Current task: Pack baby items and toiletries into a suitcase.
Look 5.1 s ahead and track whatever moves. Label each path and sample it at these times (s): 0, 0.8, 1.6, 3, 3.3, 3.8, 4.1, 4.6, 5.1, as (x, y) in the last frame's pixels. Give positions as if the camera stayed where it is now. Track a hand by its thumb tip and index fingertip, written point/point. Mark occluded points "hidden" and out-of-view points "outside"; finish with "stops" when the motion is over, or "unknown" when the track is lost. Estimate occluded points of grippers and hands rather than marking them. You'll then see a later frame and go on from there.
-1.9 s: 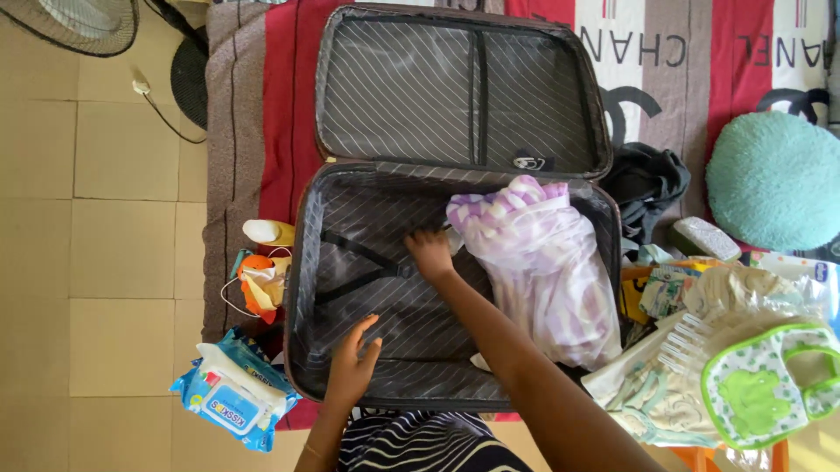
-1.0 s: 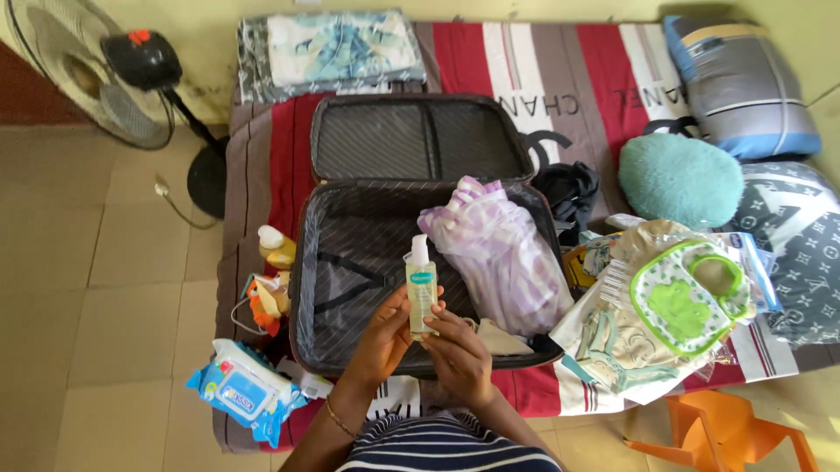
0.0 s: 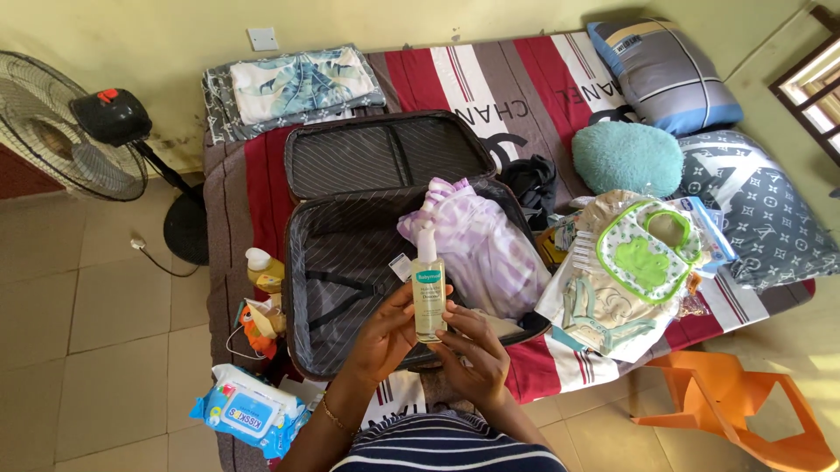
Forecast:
small clear pump bottle with teal label: (428, 288) (433, 282) (443, 276) (440, 275) (424, 284) (423, 291) (442, 304) (390, 327) (276, 289)
left hand: (410, 304)/(434, 276) (418, 300)/(437, 273) (428, 293)/(445, 264) (421, 290)/(443, 264) (402, 276)/(445, 262) (404, 280)/(454, 281) (461, 311)/(456, 282) (406, 338)/(396, 314) (265, 339)/(260, 326)
right hand: (429, 344)/(440, 331) (438, 338)/(449, 320) (447, 332)/(462, 320) (441, 333)/(455, 322) (431, 339)/(437, 328) (446, 331)/(453, 323) (470, 321)/(476, 293) (402, 322)/(400, 308) (291, 280)/(291, 271)

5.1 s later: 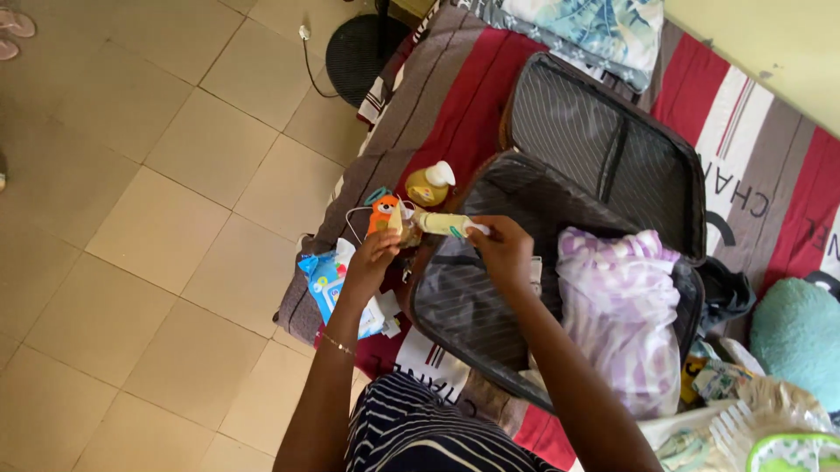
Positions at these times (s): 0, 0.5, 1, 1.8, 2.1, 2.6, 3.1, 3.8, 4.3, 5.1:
small clear pump bottle with teal label: (449, 226) (414, 199) (414, 200) hidden hidden hidden hidden hidden hidden hidden
NUK pacifier package: (535, 275) (535, 275) (535, 275) (526, 258) (522, 263) (602, 311) (627, 330) (648, 352) (688, 371) (680, 382)
yellow Johnson's pump bottle: (429, 185) (429, 185) (423, 175) (432, 142) stops
left hand: (396, 250)/(397, 233) (396, 256)/(399, 241) (404, 255)/(408, 239) (440, 254)/(441, 242) (488, 283)/(489, 270) (581, 301)/(578, 276) (610, 315)/(598, 298) (622, 329)/(634, 298) (642, 378)/(671, 304) (639, 351)/(665, 332)
right hand: (470, 230)/(473, 220) (426, 198)/(422, 190) (418, 213)/(417, 199) (510, 283)/(520, 268) (510, 282)/(515, 270) (620, 335)/(589, 303) (651, 369)/(604, 334) (614, 400)/(654, 376) (634, 392)/(666, 398) (647, 402)/(665, 411)

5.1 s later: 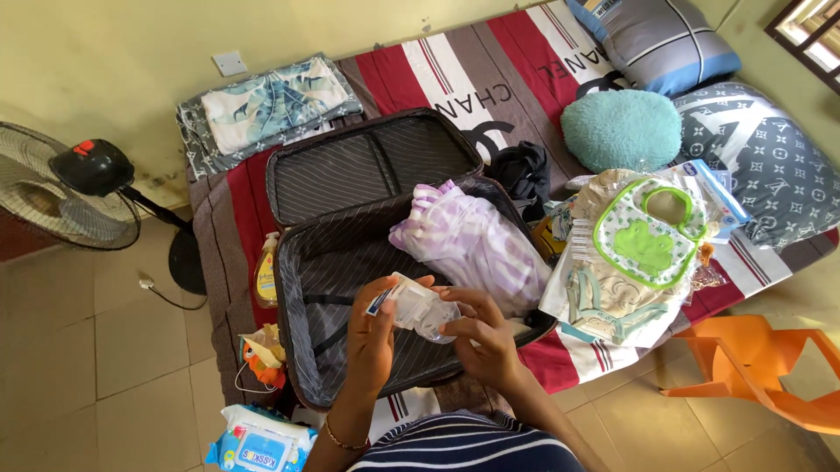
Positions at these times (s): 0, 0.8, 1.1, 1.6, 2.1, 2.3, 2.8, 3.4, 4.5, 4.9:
NUK pacifier package: (415, 308) (431, 310) (434, 315) (434, 314) (427, 313) (430, 317) (440, 329) (431, 322) (389, 322) (391, 336)
left hand: (394, 308)/(399, 280) (405, 320)/(423, 293) (418, 330)/(431, 295) (436, 340)/(424, 286) (406, 305)/(411, 287) (408, 305)/(416, 288) (423, 330)/(430, 283) (415, 319)/(416, 278) (327, 310)/(378, 277) (338, 320)/(383, 304)
right hand: (454, 328)/(441, 330) (458, 325)/(450, 325) (461, 329)/(452, 308) (456, 328)/(457, 308) (454, 349)/(451, 307) (444, 322)/(444, 296) (445, 324)/(442, 299) (450, 323)/(444, 315) (417, 351)/(418, 336) (395, 368)/(410, 353)

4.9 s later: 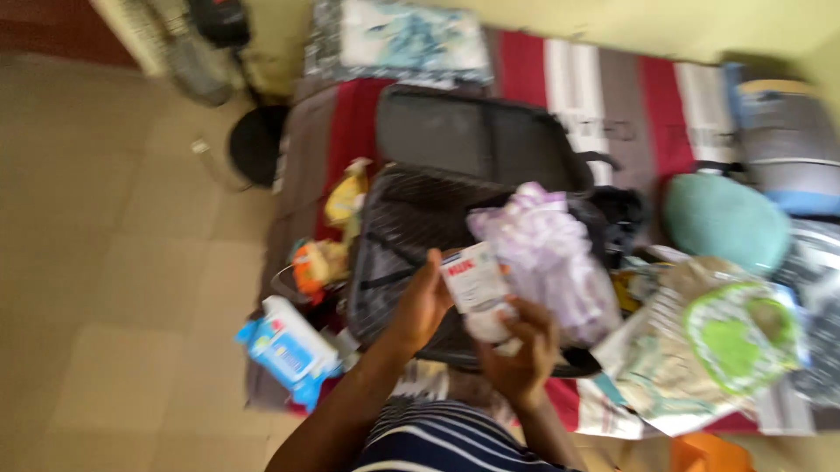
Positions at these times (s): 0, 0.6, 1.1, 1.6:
NUK pacifier package: (479, 292) (341, 245) (326, 259) hidden
left hand: (429, 256)/(473, 260) (321, 249)/(334, 245) (326, 270)/(310, 255) (331, 252)/(316, 234)
right hand: (472, 324)/(508, 317) (404, 303)/(411, 264) (368, 291)/(365, 265) (403, 272)/(405, 253)

